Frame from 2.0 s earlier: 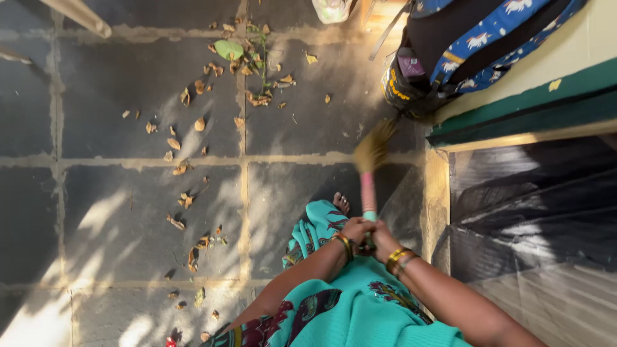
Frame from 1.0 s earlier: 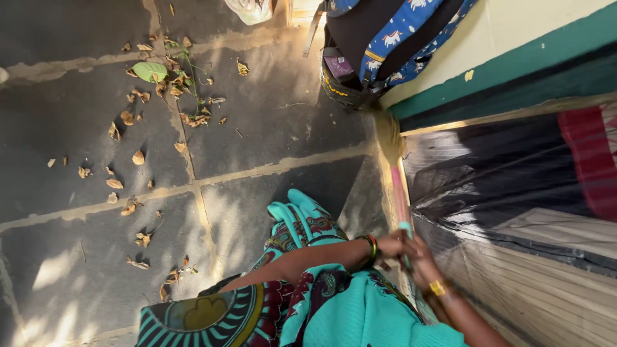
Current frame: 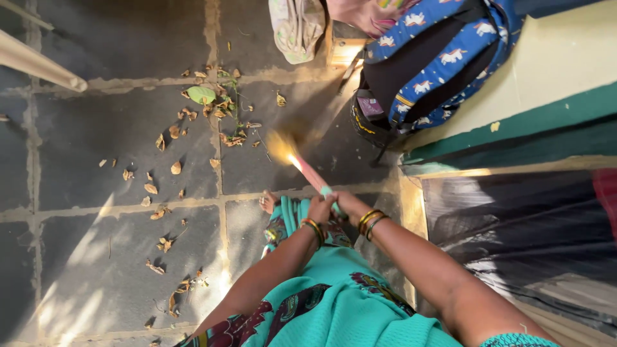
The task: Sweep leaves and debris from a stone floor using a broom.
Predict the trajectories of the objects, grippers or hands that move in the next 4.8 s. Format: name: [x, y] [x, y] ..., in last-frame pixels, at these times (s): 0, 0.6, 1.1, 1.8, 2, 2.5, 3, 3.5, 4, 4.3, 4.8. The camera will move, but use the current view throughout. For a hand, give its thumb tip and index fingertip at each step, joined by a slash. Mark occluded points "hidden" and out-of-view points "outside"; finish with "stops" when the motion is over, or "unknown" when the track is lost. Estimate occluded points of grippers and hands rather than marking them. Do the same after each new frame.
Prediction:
grass broom with pink and teal handle: [299, 164] [261, 174] [268, 103] [229, 88] [252, 84] [237, 72] [242, 45] [238, 18] outside [212, 29] outside
left hand: [337, 194]/[331, 197] [286, 189]/[289, 194] [300, 171]/[296, 161] [278, 137]/[277, 141] [297, 142]/[298, 149] [291, 127]/[283, 130] [281, 91]/[278, 95] [264, 34]/[268, 47] [280, 50]/[280, 58] [264, 46]/[268, 53] outside
right hand: [330, 194]/[327, 204] [285, 193]/[286, 202] [295, 163]/[291, 163] [268, 132]/[266, 135] [283, 136]/[282, 133] [276, 119]/[271, 120] [272, 84]/[273, 87] [258, 38]/[258, 52] [273, 52]/[276, 63] [254, 57]/[263, 66] [266, 1]/[270, 9]

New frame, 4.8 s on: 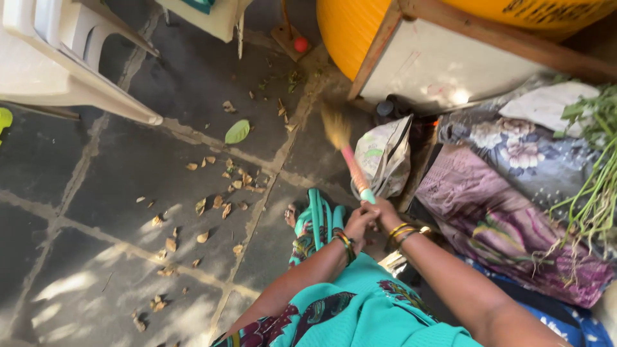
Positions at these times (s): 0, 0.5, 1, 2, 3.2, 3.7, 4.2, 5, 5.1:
grass broom with pink and teal handle: [347, 154] [317, 126] [318, 107] [299, 69] [269, 79] [237, 54] [251, 93] [254, 152] [240, 165]
left hand: [377, 212]/[376, 214] [370, 188]/[373, 200] [359, 128]/[365, 131] [362, 97]/[369, 104] [309, 101]/[302, 99] [285, 83]/[279, 81] [304, 115]/[302, 112] [293, 149]/[289, 148] [290, 158]/[287, 158]
right hand: [364, 199]/[363, 206] [364, 189]/[362, 184] [360, 133]/[362, 140] [355, 107]/[356, 103] [311, 88]/[308, 84] [275, 77]/[275, 74] [296, 112]/[293, 107] [296, 156]/[296, 151] [292, 168]/[287, 157]

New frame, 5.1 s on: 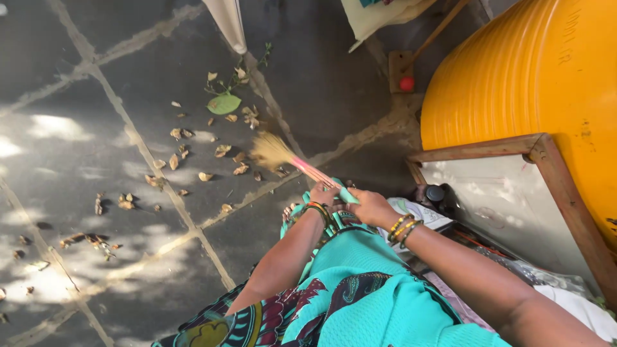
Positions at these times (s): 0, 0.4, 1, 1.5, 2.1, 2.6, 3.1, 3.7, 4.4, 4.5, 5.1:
grass broom with pink and teal handle: [299, 164] [334, 169] [295, 155] [267, 194] [271, 165] [318, 56] [266, 61] [272, 82] [323, 3] outside [299, 4]
left hand: [341, 188]/[337, 182] [376, 208]/[366, 200] [354, 201]/[327, 184] [322, 208]/[312, 206] [318, 178]/[314, 177] [363, 101]/[345, 96] [329, 101]/[311, 100] [335, 106]/[321, 103] [358, 28]/[361, 34] [350, 10]/[357, 14] [358, 10]/[363, 21]
right hand: [347, 209]/[347, 194] [385, 239]/[385, 212] [361, 238]/[361, 209] [325, 234]/[321, 217] [321, 197]/[316, 179] [364, 113]/[364, 96] [344, 98]/[336, 77] [357, 99]/[348, 97] [357, 41]/[357, 50] [359, 20]/[356, 26] [362, 32]/[358, 39]

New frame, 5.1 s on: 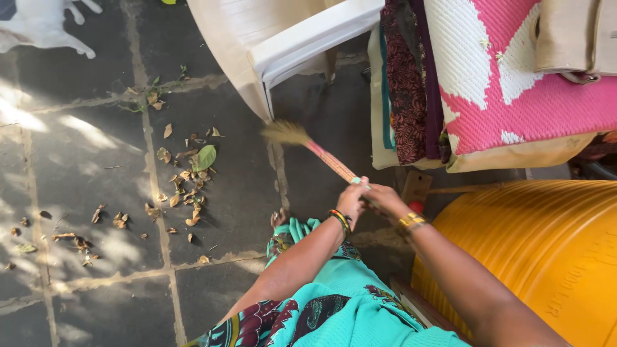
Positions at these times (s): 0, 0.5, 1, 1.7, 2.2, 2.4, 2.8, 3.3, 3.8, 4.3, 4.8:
grass broom with pink and teal handle: [314, 147] [287, 186] [241, 135] [210, 111] outside outside outside outside outside outside outside
left hand: [364, 179]/[368, 185] [330, 212]/[333, 215] [285, 181]/[284, 174] [245, 138]/[243, 137] [167, 25]/[169, 27] outside outside/[161, 5] outside outside [160, 29]/[169, 42] [184, 53]/[191, 59]
right hand: [365, 191]/[361, 192] [315, 221]/[317, 229] [259, 181]/[260, 189] [221, 144]/[225, 150] [153, 19]/[162, 27] outside/[126, 1] [161, 8]/[164, 17] outside outside outside [191, 9]/[195, 15]

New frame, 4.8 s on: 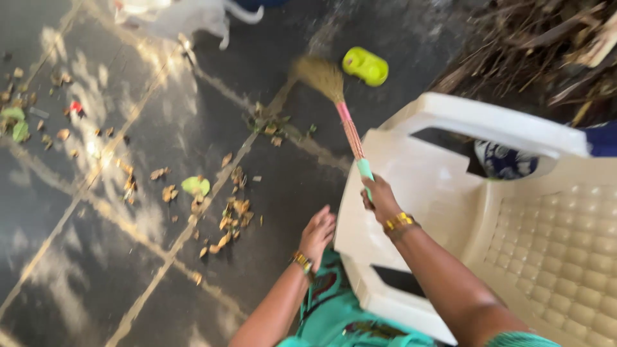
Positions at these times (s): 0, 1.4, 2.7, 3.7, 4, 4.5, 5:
grass broom with pink and teal handle: [343, 111] [245, 246] [232, 243] [213, 295] [246, 319] [158, 319] [212, 327]
left hand: [325, 219]/[327, 210] [291, 262]/[300, 262] [303, 250]/[284, 244] [285, 289]/[270, 282] [280, 286]/[280, 287] [234, 306]/[224, 298] [248, 299]/[250, 296]
right hand: [363, 178]/[362, 178] [296, 291]/[304, 291] [303, 290]/[290, 268] [291, 325]/[275, 299] [283, 315]/[274, 304] [237, 345]/[220, 320] [241, 330]/[236, 317]

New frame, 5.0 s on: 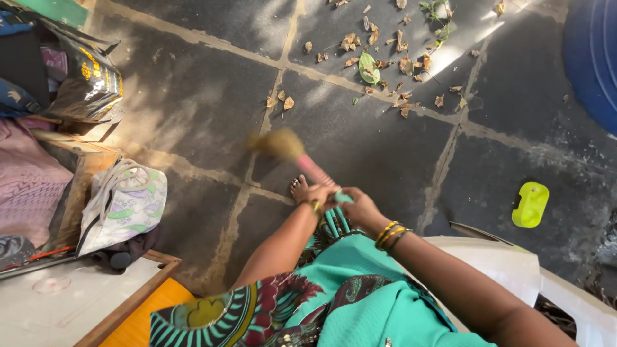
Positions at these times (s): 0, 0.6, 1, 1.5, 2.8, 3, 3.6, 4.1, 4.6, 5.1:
grass broom with pink and teal handle: [306, 164] [253, 118] [310, 111] [268, 81] [336, 85] [340, 114] [408, 91] [478, 50] [433, 130] [505, 60]
left hand: [335, 186]/[334, 185] [302, 164]/[286, 149] [335, 150]/[333, 145] [308, 124]/[303, 117] [360, 158]/[352, 143] [377, 162]/[374, 159] [427, 161]/[418, 153] [459, 136]/[447, 121] [447, 169]/[444, 175] [517, 138]/[492, 112]
right hand: [341, 206]/[340, 192] [308, 189]/[308, 167] [335, 168]/[335, 155] [311, 141]/[300, 133] [353, 176]/[346, 163] [380, 176]/[374, 167] [447, 184]/[433, 171] [472, 158]/[464, 145] [495, 180]/[478, 170] [539, 165]/[522, 151]

